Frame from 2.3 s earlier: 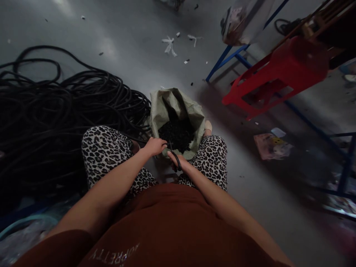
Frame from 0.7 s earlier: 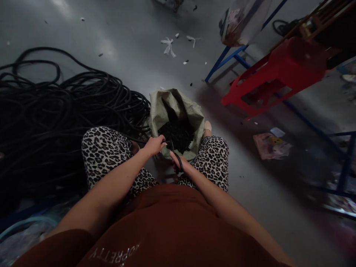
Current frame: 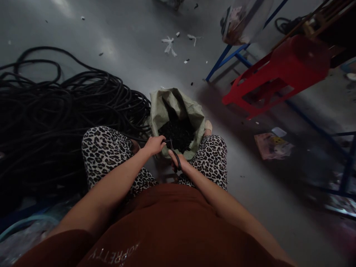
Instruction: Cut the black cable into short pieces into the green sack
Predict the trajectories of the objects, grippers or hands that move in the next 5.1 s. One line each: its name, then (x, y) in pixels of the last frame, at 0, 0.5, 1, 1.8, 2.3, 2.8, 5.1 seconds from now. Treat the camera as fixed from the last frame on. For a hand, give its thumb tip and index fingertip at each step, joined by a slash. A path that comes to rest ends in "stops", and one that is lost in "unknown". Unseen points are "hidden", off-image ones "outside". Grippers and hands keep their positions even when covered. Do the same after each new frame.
black cable: (165, 142) (165, 143) (165, 144) (166, 146) (162, 138) (143, 93) (28, 25)
left hand: (165, 143)/(166, 140) (165, 144)/(166, 142) (166, 145)/(167, 143) (165, 147)/(167, 146) (164, 139)/(166, 136) (149, 96)/(149, 88) outside

